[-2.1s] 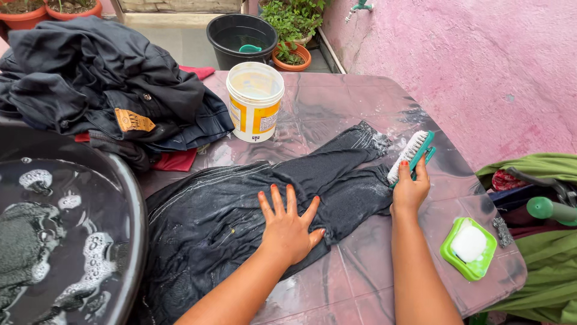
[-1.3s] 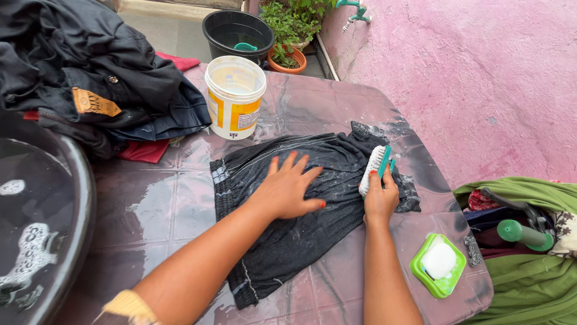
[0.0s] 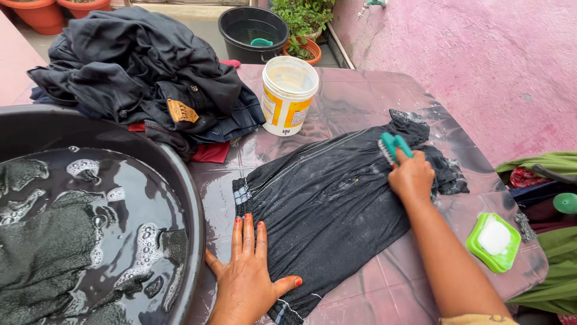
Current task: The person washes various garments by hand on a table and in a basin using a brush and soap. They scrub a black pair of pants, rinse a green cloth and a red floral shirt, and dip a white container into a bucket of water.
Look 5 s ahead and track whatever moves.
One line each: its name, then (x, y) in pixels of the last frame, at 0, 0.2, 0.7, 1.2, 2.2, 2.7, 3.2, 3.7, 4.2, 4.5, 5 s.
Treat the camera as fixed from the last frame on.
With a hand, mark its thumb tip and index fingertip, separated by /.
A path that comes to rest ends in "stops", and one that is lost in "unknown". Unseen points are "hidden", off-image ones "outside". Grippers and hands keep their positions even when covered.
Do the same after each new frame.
black pants with white stitching: (329, 208) (352, 186) (330, 197) (335, 204) (328, 207) (374, 195) (342, 174) (326, 191) (331, 199) (331, 188) (322, 201)
teal scrub brush: (395, 150) (308, 171) (325, 146) (389, 142) (446, 200) (484, 239) (484, 239) (484, 239) (450, 223) (332, 231) (366, 177)
left hand: (301, 283)/(257, 222) (302, 281)/(257, 220) (304, 273)/(258, 217) (290, 271)/(259, 222) (245, 297)/(262, 279) (287, 198)/(290, 194) (294, 201)/(280, 179) (308, 281)/(297, 272) (314, 264)/(289, 204) (309, 282)/(269, 219) (302, 280)/(261, 225)
right hand: (384, 164)/(385, 148) (330, 191)/(324, 173) (340, 174)/(334, 156) (393, 151)/(400, 136) (406, 168)/(390, 139) (455, 135)/(453, 128) (368, 140)/(376, 126) (367, 186)/(378, 169) (436, 226)/(449, 213) (338, 250)/(333, 222) (369, 205)/(367, 185)

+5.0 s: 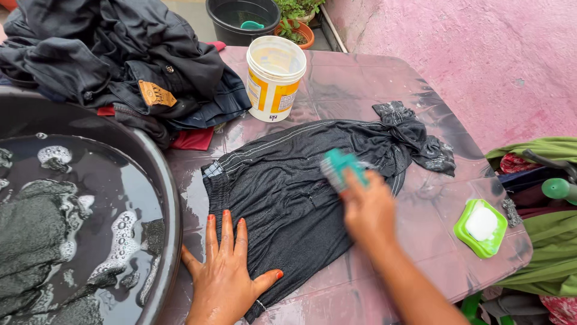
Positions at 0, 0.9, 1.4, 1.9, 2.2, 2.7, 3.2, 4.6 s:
black pants with white stitching: (302, 194) (300, 195) (311, 200) (334, 197) (321, 201) (274, 201) (276, 198) (279, 204)
teal scrub brush: (344, 171) (373, 134) (350, 136) (425, 141) (443, 144) (424, 162) (428, 142) (418, 159)
left hand: (280, 277)/(239, 220) (271, 280)/(234, 223) (274, 281)/(237, 225) (357, 162)/(320, 128) (374, 220)/(357, 193) (220, 235)/(221, 210) (260, 241)/(256, 216) (249, 252)/(260, 234)
right hand: (351, 199)/(350, 178) (365, 157)/(366, 136) (346, 153)/(342, 139) (424, 140)/(415, 137) (442, 144)/(428, 138) (418, 151)/(413, 152) (412, 156)/(421, 140) (406, 172)/(409, 161)

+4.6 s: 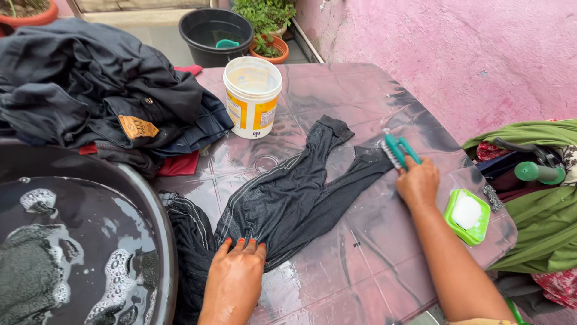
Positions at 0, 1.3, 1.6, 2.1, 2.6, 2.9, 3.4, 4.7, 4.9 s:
black pants with white stitching: (275, 212) (283, 213) (295, 207) (386, 128) (305, 199) (326, 187) (310, 203) (326, 199) (323, 193)
teal scrub brush: (398, 153) (403, 136) (425, 160) (432, 160) (428, 164) stops
left hand: (251, 262)/(259, 243) (290, 266)/(269, 229) (297, 226)/(282, 205) (372, 109)/(357, 67) (295, 147)/(263, 136) (320, 110)/(310, 112) (297, 158)/(282, 145) (321, 159)/(311, 155) (308, 127)/(305, 137)
right hand: (393, 166)/(394, 155) (397, 152)/(404, 144) (418, 165)/(429, 155) (420, 160)/(431, 146) (348, 138)/(370, 130) (334, 124)/(329, 126) (341, 152)/(334, 147) (345, 165)/(340, 169) (333, 146)/(322, 153)

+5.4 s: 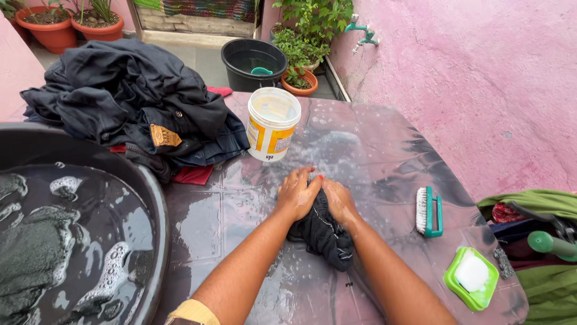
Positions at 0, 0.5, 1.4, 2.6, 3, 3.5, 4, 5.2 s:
black pants with white stitching: (320, 226) (319, 255) (325, 235) (227, 256) (250, 236) (268, 209) (267, 188) (261, 108)
white plastic container with yellow label: (272, 125) (272, 125) (272, 125) (270, 143) (354, 151) (485, 189) (462, 197) (471, 196)
left hand: (320, 180)/(311, 172) (349, 316)/(325, 250) (332, 216)/(318, 209) (261, 307)/(254, 237) (268, 273)/(263, 223) (290, 243)/(282, 201) (293, 218)/(282, 198) (280, 150)/(272, 124)
right hand: (325, 182)/(318, 175) (315, 299)/(330, 253) (336, 207)/(332, 202) (279, 159)/(281, 136) (361, 164)/(367, 160) (494, 188)/(487, 174) (454, 190)/(453, 178) (331, 198)/(330, 186)

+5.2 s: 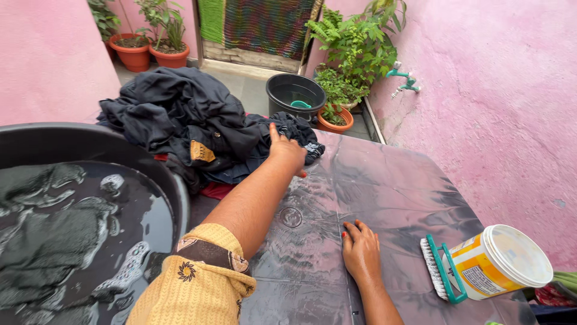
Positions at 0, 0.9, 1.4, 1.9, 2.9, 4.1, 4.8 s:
black pants with white stitching: (293, 135) (311, 133) stops
dark gray-green garment: (54, 239) outside outside outside (81, 145) (84, 177) (357, 182)
left hand: (303, 177)/(300, 152) (77, 299)/(72, 221) (1, 197)/outside outside outside/(102, 179) (86, 193)/(86, 179) (292, 138)/(260, 108)
right hand: (345, 233)/(346, 222) (141, 221)/(128, 207) (77, 187)/(97, 150) (63, 263)/(54, 215) (129, 166)/(109, 147) (108, 210)/(104, 192) (451, 123)/(456, 116)

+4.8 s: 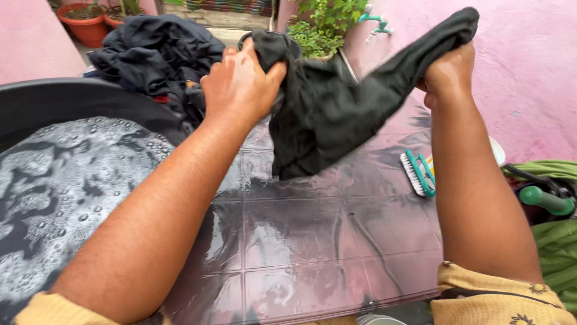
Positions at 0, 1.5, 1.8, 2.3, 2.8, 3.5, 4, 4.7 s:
dark gray-green garment: (338, 104) (354, 163) stops
olive green cloth: (554, 239) (554, 239) (566, 230) outside (502, 241) (292, 57) (109, 215) (148, 188)
left hand: (278, 69)/(246, 46) (542, 272)/(546, 248) (566, 279)/(573, 253) outside outside (133, 124)/(167, 131) outside (128, 244)/(117, 200)
right hand: (413, 42)/(418, 37) outside outside outside (543, 291)/outside (426, 24)/outside (153, 222)/(69, 184) (176, 211)/(137, 198)

